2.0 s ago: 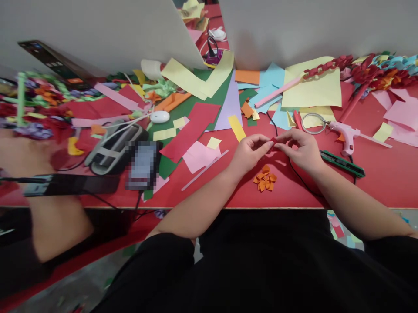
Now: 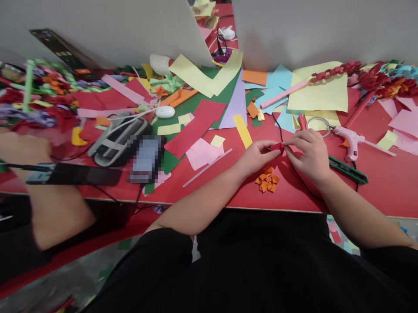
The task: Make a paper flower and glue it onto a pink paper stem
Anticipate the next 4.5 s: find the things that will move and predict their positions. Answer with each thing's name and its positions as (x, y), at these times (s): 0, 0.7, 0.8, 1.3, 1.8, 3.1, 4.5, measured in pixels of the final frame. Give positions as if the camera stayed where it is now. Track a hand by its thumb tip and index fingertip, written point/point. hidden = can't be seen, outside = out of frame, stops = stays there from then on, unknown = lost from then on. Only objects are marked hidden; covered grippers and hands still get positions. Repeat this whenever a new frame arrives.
left hand: (285, 152)/(284, 151) (281, 142)/(280, 148) (282, 144)/(281, 148) stops
right hand: (285, 146)/(280, 146) (281, 153)/(275, 147) (282, 150)/(277, 145) (281, 146)/(286, 135) (279, 147)/(285, 139) stops

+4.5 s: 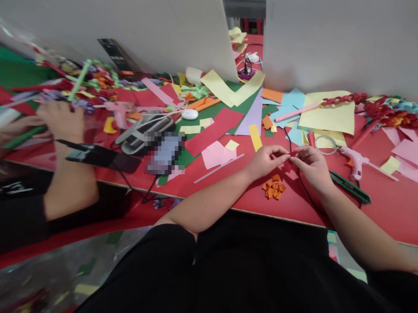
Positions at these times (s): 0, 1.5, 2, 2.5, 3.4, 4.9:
large bright yellow paper sheet: hidden hidden hidden (211, 52) (240, 106) (243, 108)
right hand: (290, 158)/(295, 153) (297, 156)/(303, 154) (289, 158)/(295, 154) (297, 155)/(304, 152) stops

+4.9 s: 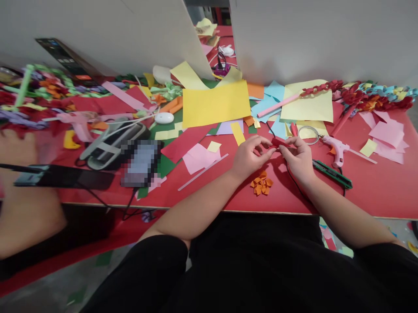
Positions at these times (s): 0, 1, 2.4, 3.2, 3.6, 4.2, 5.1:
left hand: (276, 150)/(270, 148) (273, 146)/(269, 138) (271, 149)/(276, 144) (274, 151)/(268, 147) (274, 152)/(271, 144) (274, 153)/(271, 149) (275, 153)/(269, 151)
right hand: (276, 146)/(285, 146) (276, 149)/(284, 151) (274, 149)/(274, 148) (273, 151)/(272, 151) (271, 155)/(273, 151) stops

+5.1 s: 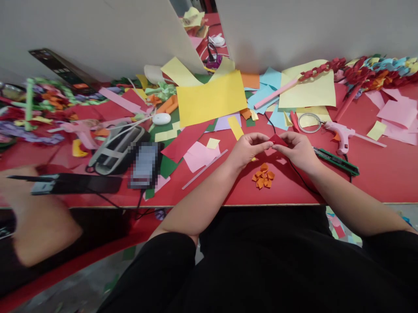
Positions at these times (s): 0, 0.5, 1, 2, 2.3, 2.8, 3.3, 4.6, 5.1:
right hand: (269, 146)/(272, 143) (269, 144)/(272, 143) (270, 146)/(273, 142) (271, 142)/(273, 143) (273, 140)/(276, 142) (272, 142)/(275, 144) (275, 139)/(278, 137) (275, 147)/(270, 138) (275, 149)/(268, 148)

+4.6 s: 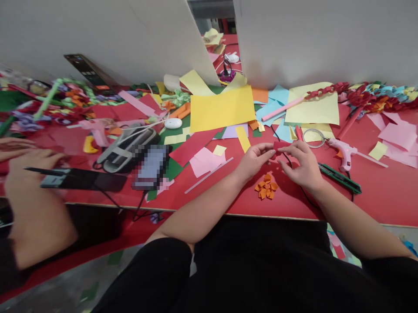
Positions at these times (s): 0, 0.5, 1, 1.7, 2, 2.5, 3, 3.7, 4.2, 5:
small red paper piece: (276, 149) (277, 152) (281, 154) (281, 156) (280, 156) (280, 156) (279, 156) (282, 154) (286, 151) (280, 156)
left hand: (277, 150)/(276, 149) (277, 151)/(277, 148) (280, 153)/(282, 151) (286, 161)/(281, 156) (285, 159)/(281, 156) (286, 160)/(282, 157) (284, 161)/(280, 157) (285, 158)/(279, 156) (278, 160)/(281, 147) (281, 155)/(276, 156)
right hand: (281, 159)/(277, 151) (280, 162)/(273, 160) (281, 156)/(285, 156) (278, 155)/(286, 156) (281, 154)/(287, 156) (279, 156)/(285, 154) (278, 157)/(282, 154) (280, 154)/(283, 152) (286, 150)/(291, 149) (279, 157)/(281, 154)

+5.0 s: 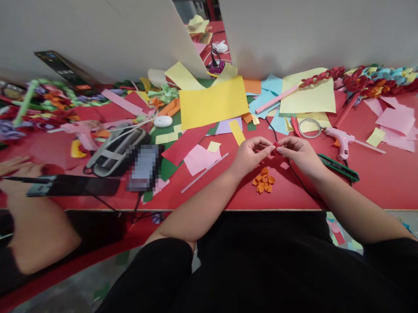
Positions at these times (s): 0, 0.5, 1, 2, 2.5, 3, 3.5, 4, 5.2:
small red paper piece: (276, 148) (274, 147) (276, 146) (276, 144) (273, 143) (274, 144) (268, 135) (267, 139) (265, 142)
left hand: (276, 147)/(272, 148) (277, 146)/(268, 148) (278, 146)/(273, 150) (278, 144)/(275, 147) (273, 142)/(267, 144) (274, 143)/(265, 145) (271, 137)/(269, 136) (270, 139)/(267, 138) (269, 145)/(267, 143)
right hand: (274, 149)/(276, 147) (271, 151)/(276, 147) (273, 148)/(277, 142) (279, 145)/(279, 144) (281, 145)/(276, 147) (276, 145)/(278, 147) (269, 139)/(267, 138) (268, 143)/(266, 140) (269, 145)/(263, 142)

